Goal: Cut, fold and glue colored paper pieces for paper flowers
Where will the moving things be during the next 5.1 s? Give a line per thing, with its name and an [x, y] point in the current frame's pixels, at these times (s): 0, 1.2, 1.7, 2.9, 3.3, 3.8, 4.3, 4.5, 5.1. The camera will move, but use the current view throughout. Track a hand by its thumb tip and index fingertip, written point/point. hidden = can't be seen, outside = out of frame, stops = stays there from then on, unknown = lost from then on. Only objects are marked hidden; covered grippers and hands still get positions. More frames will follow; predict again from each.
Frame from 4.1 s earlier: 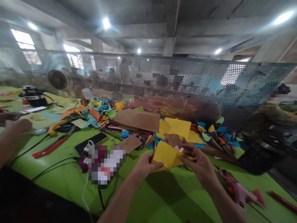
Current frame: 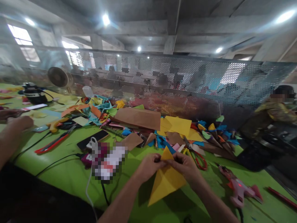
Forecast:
folded yellow paper sheet: [166, 178] [178, 168] [179, 162] [168, 152] [168, 153] [166, 154] [174, 156] [175, 160] [175, 161]
right hand: [168, 160]/[169, 160] [178, 151]/[178, 152] [182, 150]/[182, 148] [182, 149]/[183, 154] [180, 150]/[181, 155] [182, 150]/[178, 144] unknown

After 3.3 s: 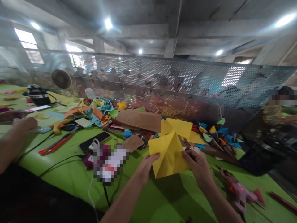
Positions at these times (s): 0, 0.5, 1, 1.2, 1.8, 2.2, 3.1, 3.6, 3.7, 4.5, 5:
folded yellow paper sheet: [169, 155] [167, 156] [175, 158] [176, 162] [176, 163] [167, 151] [174, 157] [175, 154] [174, 152] [177, 148] [177, 151]
left hand: [161, 154]/[162, 154] [160, 154]/[159, 153] [163, 164]/[168, 149] [166, 174]/[170, 150] [164, 159]/[164, 163] [157, 152]/[157, 156] [161, 157]/[163, 157] [161, 155]/[163, 158] [161, 152]/[163, 156] [165, 147]/[167, 147] [165, 149]/[166, 148]
right hand: [181, 152]/[182, 157] [183, 152]/[179, 146] unknown

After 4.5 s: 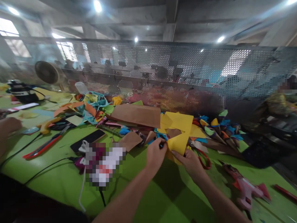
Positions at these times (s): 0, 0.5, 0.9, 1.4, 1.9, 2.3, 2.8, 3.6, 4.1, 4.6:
folded yellow paper sheet: [178, 146] [178, 148] [181, 149] [186, 146] [187, 147] [187, 146] [185, 144] [185, 144] [182, 145] [186, 152]
left hand: [165, 144]/[167, 145] [165, 147]/[166, 145] [168, 145]/[169, 145] [172, 148]/[175, 142] [175, 149]/[179, 144] [174, 153]/[180, 143] [174, 155]/[181, 142] [173, 154]/[176, 140] [170, 152]/[171, 139] [171, 157]/[170, 138]
right hand: [171, 151]/[168, 149] [174, 149]/[174, 151] [172, 151]/[173, 151] [176, 148]/[175, 143] [175, 148]/[176, 144] [174, 148]/[176, 144] [174, 148]/[172, 147] [175, 147]/[173, 145] [175, 150]/[176, 148] [187, 146]/[185, 142]

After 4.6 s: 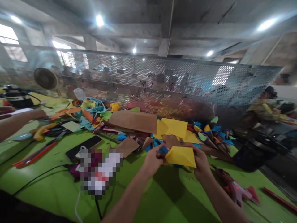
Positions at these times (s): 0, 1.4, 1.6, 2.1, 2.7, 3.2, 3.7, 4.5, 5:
folded yellow paper sheet: [181, 157] [176, 159] [176, 159] [176, 165] [178, 164] [178, 159] [177, 158] [179, 163] [181, 166]
left hand: [167, 162]/[166, 144] [166, 158]/[173, 153] [170, 155]/[172, 155] [167, 155]/[169, 157] [167, 155]/[169, 157] [166, 153]/[167, 148] [165, 151]/[165, 147] [170, 153]/[167, 150] [168, 155]/[172, 151]
right hand: [181, 151]/[180, 147] [176, 153]/[175, 152] [175, 154]/[174, 153] [174, 156]/[171, 154] [174, 154]/[173, 151] [176, 151]/[176, 150] [178, 151]/[175, 146] [174, 154]/[173, 151] [174, 153]/[175, 153]

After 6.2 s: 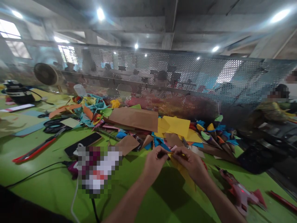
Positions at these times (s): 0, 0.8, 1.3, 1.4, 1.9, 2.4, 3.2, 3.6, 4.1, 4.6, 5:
folded yellow paper sheet: [182, 168] [184, 173] [183, 174] [183, 175] [180, 168] [181, 170] [175, 156] [173, 151] [170, 143] [179, 150] [175, 145]
left hand: [168, 155]/[168, 155] [171, 157]/[169, 151] [170, 156]/[170, 154] [171, 157]/[170, 155] [165, 149]/[164, 150] [168, 154]/[171, 154] [162, 149]/[163, 155] [164, 146]/[162, 154] [160, 143]/[161, 148] [167, 149]/[170, 148] [165, 148]/[168, 151]
right hand: [174, 154]/[174, 157] [172, 155]/[174, 159] [173, 154]/[174, 159] [173, 155]/[175, 159] [173, 154]/[173, 152] [174, 156]/[174, 160] [182, 148]/[177, 143] [175, 154]/[173, 149] [177, 151]/[178, 148] [173, 152]/[173, 149] [171, 152]/[169, 148]

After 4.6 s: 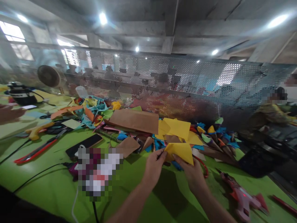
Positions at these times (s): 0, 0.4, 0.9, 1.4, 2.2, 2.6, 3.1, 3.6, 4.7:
folded yellow paper sheet: [180, 152] [176, 148] [177, 149] [172, 147] [178, 162] [176, 163] [176, 167] stops
left hand: [168, 152]/[171, 150] [166, 151]/[169, 154] [169, 152]/[170, 152] [161, 150]/[164, 151] [167, 158]/[171, 158] [164, 158]/[168, 162] [166, 160]/[170, 160] [165, 161]/[168, 163] [167, 161]/[172, 160]

